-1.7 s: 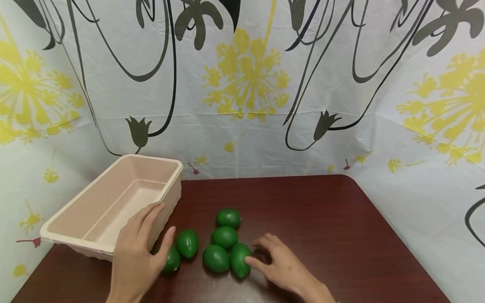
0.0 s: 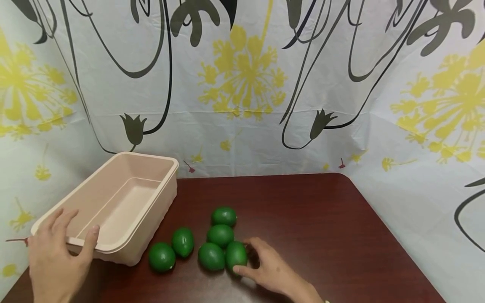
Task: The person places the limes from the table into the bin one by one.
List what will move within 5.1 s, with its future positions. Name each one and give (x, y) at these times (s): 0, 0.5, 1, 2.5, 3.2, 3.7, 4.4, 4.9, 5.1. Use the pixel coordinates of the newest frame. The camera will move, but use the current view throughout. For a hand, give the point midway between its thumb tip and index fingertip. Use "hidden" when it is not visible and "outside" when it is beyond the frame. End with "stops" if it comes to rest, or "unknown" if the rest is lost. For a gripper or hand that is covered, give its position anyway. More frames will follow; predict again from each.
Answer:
green lime: (236, 257) (236, 257) (237, 256) (238, 244) (229, 237) (223, 233) (217, 222) (213, 224) (209, 225)
left hand: (90, 218) (75, 220) (65, 221) stops
right hand: (241, 255) (238, 255) (236, 256) (238, 244) (230, 236) (225, 230) (219, 222) (214, 223) (210, 224)

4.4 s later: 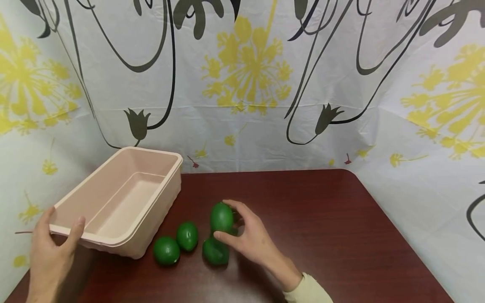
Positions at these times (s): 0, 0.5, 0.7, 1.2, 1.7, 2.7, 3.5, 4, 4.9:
green lime: (221, 218) (217, 220) (213, 221) (207, 219) (200, 218) (191, 217) (185, 214) (179, 215) (169, 210)
right hand: (223, 218) (217, 219) (214, 220) (207, 217) (201, 217) (193, 216) (187, 213) (182, 213) (172, 210)

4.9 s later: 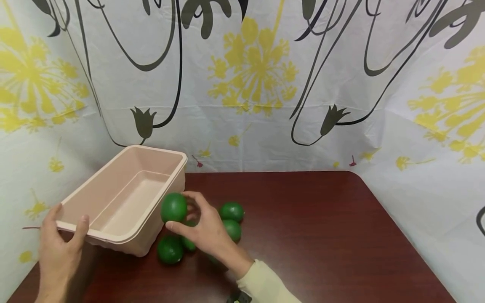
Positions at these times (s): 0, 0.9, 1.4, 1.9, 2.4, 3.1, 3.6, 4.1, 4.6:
green lime: (174, 209) (163, 209) (157, 207) (150, 205) (147, 203) (148, 199) (138, 202) (154, 202) (154, 202)
right hand: (177, 208) (167, 209) (162, 207) (155, 205) (153, 204) (151, 199) (148, 199) (158, 198) (177, 194)

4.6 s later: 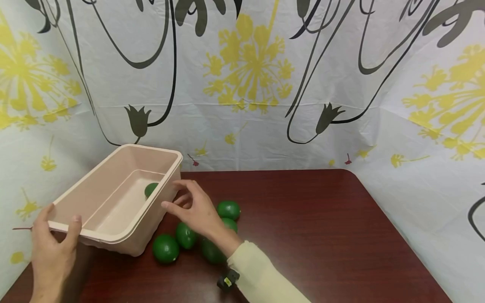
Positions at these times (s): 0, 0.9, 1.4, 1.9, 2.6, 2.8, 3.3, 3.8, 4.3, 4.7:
green lime: (228, 210) (228, 210) (228, 210) (228, 210) (228, 210) (228, 210) (227, 210) (226, 208) (221, 201) (215, 201)
right hand: (171, 193) (202, 192) (214, 195) (222, 197) (228, 204) (228, 205) (228, 205) (228, 204) (223, 198) (217, 198)

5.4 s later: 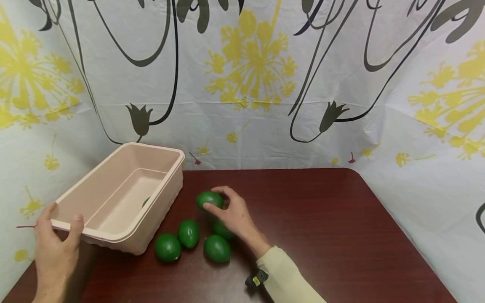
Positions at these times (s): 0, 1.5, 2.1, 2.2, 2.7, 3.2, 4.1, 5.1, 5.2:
green lime: (210, 201) (190, 199) (185, 199) (184, 199) (178, 200) (175, 200) (165, 201) (157, 200) (156, 200)
right hand: (212, 198) (192, 196) (187, 196) (186, 196) (180, 198) (177, 198) (169, 199) (162, 199) (160, 198)

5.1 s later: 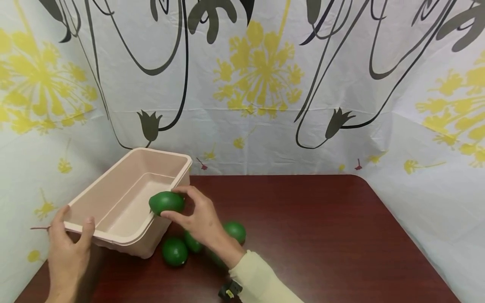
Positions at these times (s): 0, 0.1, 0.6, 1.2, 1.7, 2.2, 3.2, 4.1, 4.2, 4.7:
green lime: (167, 203) (165, 203) (157, 203) (152, 202) (147, 202) (143, 201) (131, 229) stops
right hand: (171, 202) (169, 202) (161, 201) (156, 201) (150, 200) (146, 200) (165, 201) (196, 199) (200, 200) (212, 203)

